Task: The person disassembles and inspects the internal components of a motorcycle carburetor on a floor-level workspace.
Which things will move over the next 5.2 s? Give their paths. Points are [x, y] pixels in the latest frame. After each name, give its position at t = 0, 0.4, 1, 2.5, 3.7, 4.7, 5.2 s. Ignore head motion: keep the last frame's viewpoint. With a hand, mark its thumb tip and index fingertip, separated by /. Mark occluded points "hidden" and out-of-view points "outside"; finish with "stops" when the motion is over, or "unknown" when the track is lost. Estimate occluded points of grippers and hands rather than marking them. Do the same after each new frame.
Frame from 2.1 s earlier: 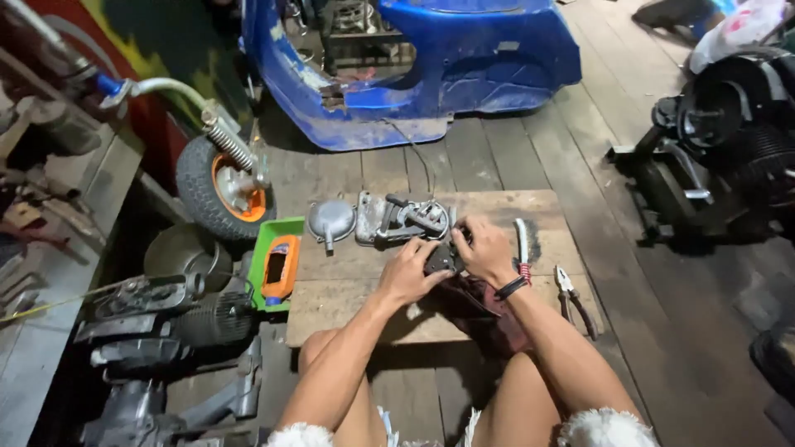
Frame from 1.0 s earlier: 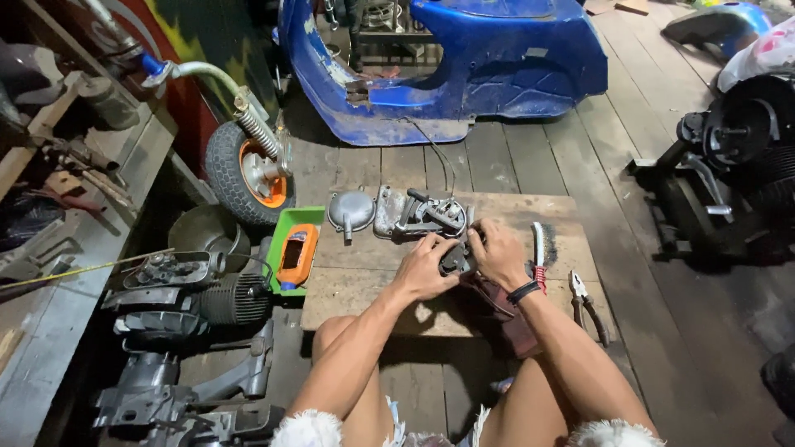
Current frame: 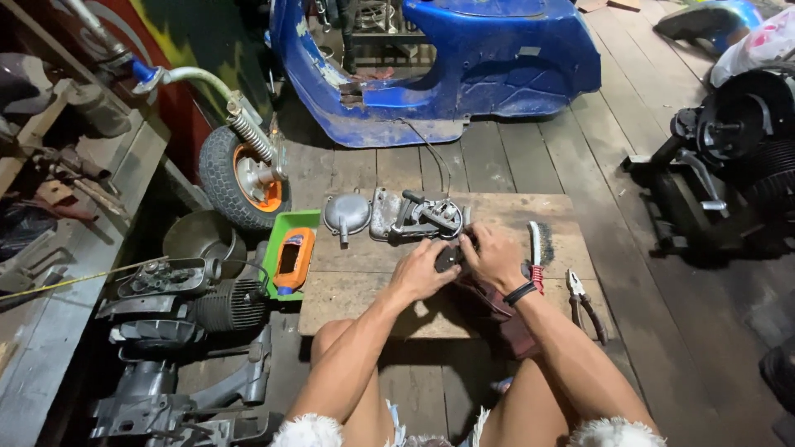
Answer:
left hand: [457, 272]/[447, 248] [450, 281]/[456, 235] [445, 285]/[457, 244] [456, 288]/[457, 251] [475, 277]/[454, 243] [470, 270]/[444, 245] [467, 268]/[439, 249]

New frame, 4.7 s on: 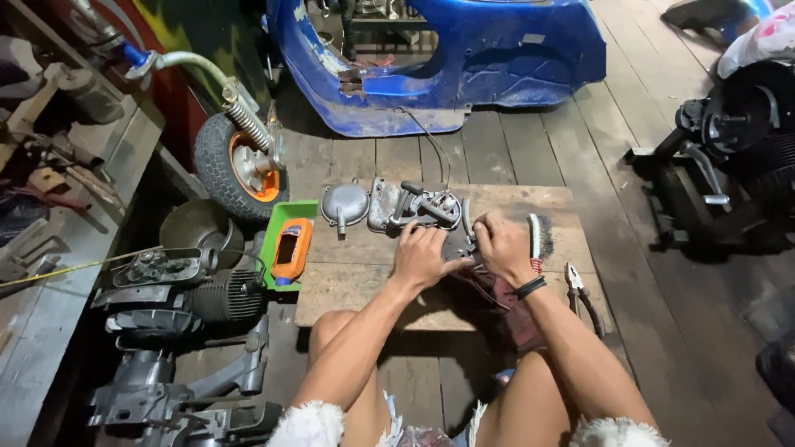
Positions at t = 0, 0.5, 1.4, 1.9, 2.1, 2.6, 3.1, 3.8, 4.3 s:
left hand: [471, 262]/[445, 236] [468, 260]/[440, 240] [458, 267]/[452, 239] [453, 276]/[458, 245] [458, 278]/[453, 248] [456, 268]/[445, 248] [456, 277]/[457, 249] [456, 276]/[462, 245] [464, 272]/[453, 247]

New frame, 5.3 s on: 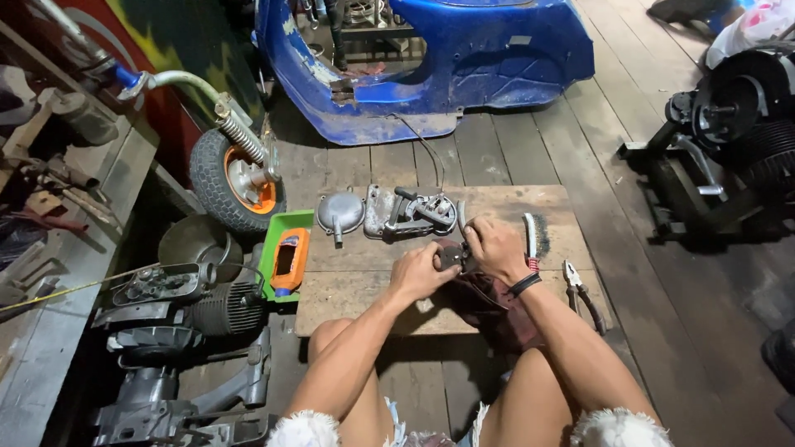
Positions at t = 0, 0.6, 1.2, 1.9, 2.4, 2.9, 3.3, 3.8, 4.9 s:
metal carburetor body with hose: [452, 257] [455, 259] [460, 267] [464, 270] [460, 263] [461, 260] [462, 261] [450, 257] [452, 258]
left hand: [459, 272]/[442, 257] [458, 272]/[449, 248] [459, 281]/[455, 253] [456, 283]/[460, 255] [461, 287]/[459, 244] [460, 279]/[458, 241] [467, 281]/[458, 244] [466, 270]/[434, 255] [455, 272]/[441, 251]

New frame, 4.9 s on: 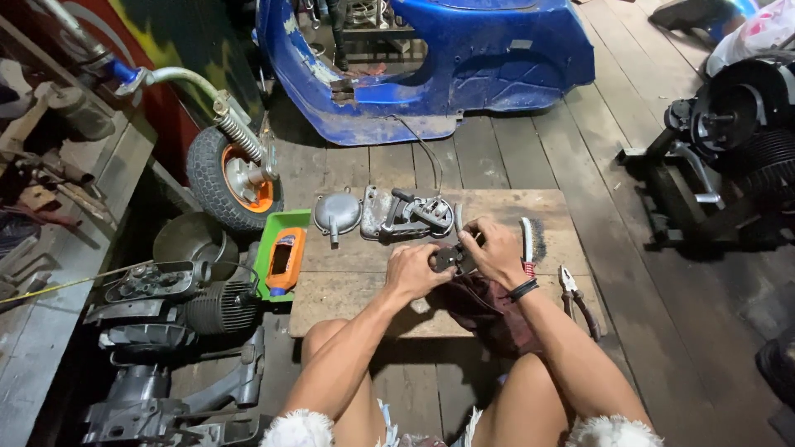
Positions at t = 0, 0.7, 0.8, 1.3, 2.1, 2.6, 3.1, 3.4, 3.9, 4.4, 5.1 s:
left hand: [452, 273]/[439, 251] [447, 265]/[438, 256] [449, 267]/[439, 256] [453, 274]/[449, 243] [459, 272]/[446, 248] [462, 272]/[447, 245] [462, 276]/[450, 244] [460, 286]/[457, 252] [458, 284]/[456, 248] [463, 272]/[454, 237] [458, 274]/[451, 242]

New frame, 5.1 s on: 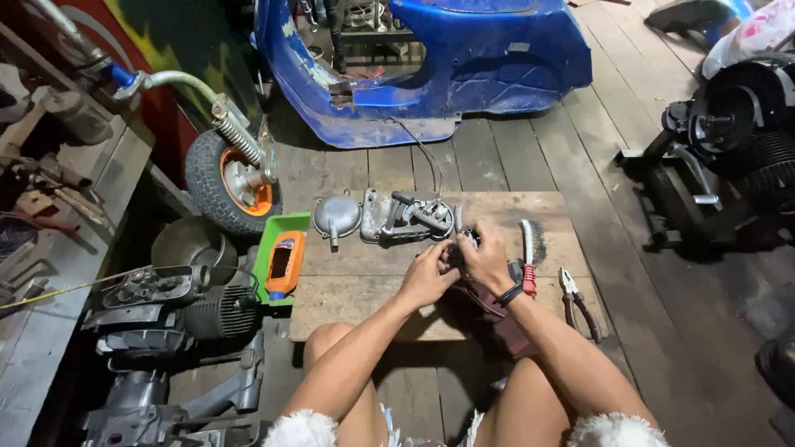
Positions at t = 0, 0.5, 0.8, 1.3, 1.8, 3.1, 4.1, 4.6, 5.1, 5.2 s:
right hand: [458, 238]/[462, 234] [452, 241]/[458, 239] [457, 235]/[460, 235] [467, 229]/[464, 232] [470, 227]/[466, 231] [468, 229]/[463, 234] [460, 237]/[457, 240] stops

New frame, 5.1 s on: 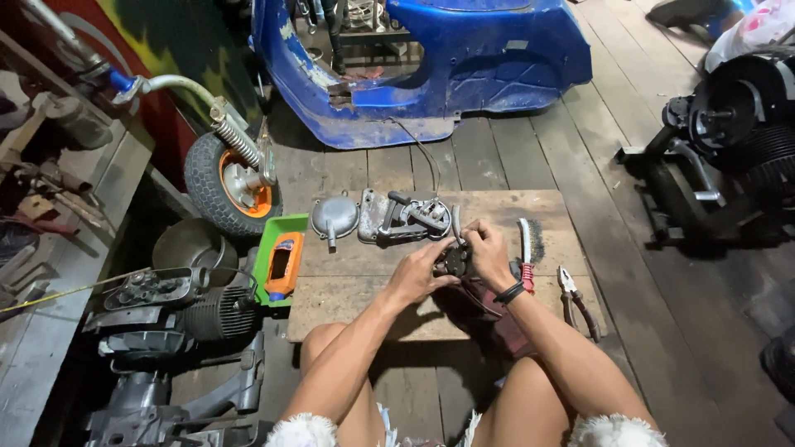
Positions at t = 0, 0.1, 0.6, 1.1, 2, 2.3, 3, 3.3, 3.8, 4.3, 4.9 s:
metal carburetor body with hose: [453, 260] [452, 259] [456, 261] [456, 260] [450, 257] [452, 256] [447, 256] [442, 249] [438, 253] [444, 253] [459, 258]
left hand: [453, 283]/[454, 239] [453, 283]/[453, 236] [448, 281]/[454, 246] [452, 278]/[452, 242] [454, 272]/[441, 249] [457, 270]/[449, 240] [460, 278]/[444, 240] [445, 272]/[434, 235] [435, 276]/[429, 239] [442, 275]/[440, 238] [457, 279]/[458, 239]
right hand: [462, 231]/[461, 236] [462, 231]/[461, 236] [465, 230]/[464, 235] [465, 230]/[465, 235] [453, 236]/[454, 239] [461, 232]/[458, 235] [463, 228]/[460, 232] [462, 230]/[457, 229] [458, 235]/[463, 241] [468, 229]/[473, 248] [482, 242]/[479, 246]

